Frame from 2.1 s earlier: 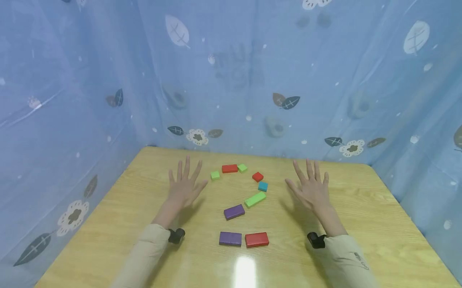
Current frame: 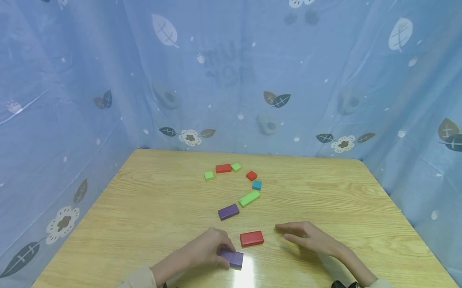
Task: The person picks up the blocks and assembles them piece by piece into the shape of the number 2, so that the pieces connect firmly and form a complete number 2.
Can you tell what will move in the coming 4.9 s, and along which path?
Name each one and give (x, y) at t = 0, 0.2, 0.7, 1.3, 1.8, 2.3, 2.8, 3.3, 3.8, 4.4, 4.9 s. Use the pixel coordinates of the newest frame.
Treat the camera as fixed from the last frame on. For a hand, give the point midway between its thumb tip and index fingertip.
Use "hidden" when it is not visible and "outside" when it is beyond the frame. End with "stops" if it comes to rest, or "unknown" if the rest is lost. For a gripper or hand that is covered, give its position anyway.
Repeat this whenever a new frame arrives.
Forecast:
large red rectangular block: (252, 238) (252, 238) (252, 238) (251, 237) (271, 240) (273, 253) (263, 257) (258, 258) (259, 258) (257, 257) (255, 260)
right hand: (282, 232) (282, 232) (279, 229) (253, 238) (274, 244) (276, 256) (266, 261) (261, 262) (254, 262) (245, 262) (243, 267)

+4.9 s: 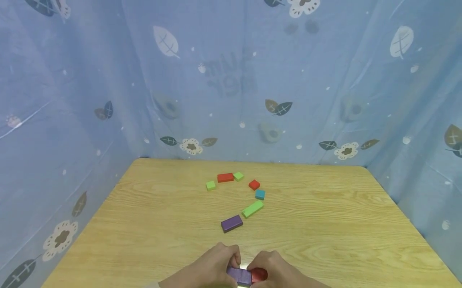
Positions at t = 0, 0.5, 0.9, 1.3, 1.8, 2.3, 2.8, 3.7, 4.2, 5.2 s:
purple rectangular block: (232, 223) (232, 223) (232, 223) (234, 222) (235, 220) (234, 223) (237, 232) (241, 254) stops
left hand: (238, 279) (241, 278) (241, 227) (238, 225) (241, 223) (238, 222) (241, 232) (245, 257) (245, 255) (240, 267)

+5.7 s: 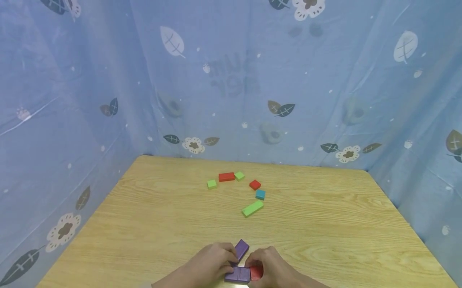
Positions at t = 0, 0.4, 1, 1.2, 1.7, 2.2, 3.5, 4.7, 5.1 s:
long green block: (253, 208) (253, 208) (253, 208) (253, 208) (253, 208) (252, 209) (255, 214) (253, 233) (251, 232)
right hand: (247, 279) (246, 278) (262, 235) (266, 216) (263, 195) (259, 202) (261, 214) (258, 231) (253, 230)

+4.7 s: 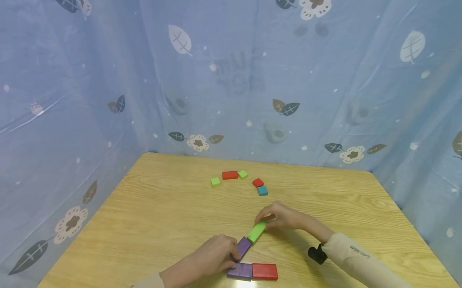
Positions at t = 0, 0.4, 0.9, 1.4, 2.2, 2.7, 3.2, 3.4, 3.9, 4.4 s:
right hand: (261, 228) (256, 228) (250, 224) (251, 225) (271, 183) (274, 181) (270, 187) stops

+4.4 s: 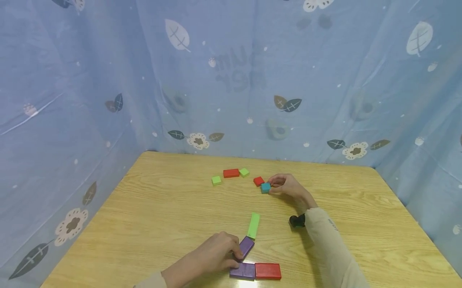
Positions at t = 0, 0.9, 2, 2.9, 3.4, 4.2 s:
small blue square block: (266, 187) (276, 184) (274, 196) (264, 203) (261, 206) (258, 208)
right hand: (271, 187) (282, 184) (280, 197) (270, 204) (266, 208) (263, 209)

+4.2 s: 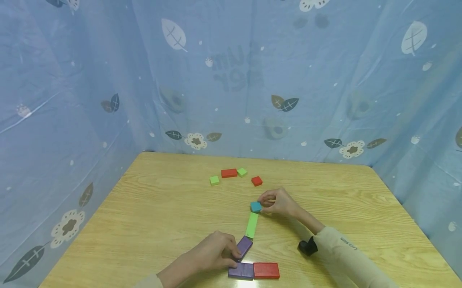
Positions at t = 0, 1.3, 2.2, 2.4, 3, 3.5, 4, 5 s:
right hand: (261, 208) (265, 212) (270, 197) (272, 184) (269, 170) (264, 173) (260, 177) (264, 184)

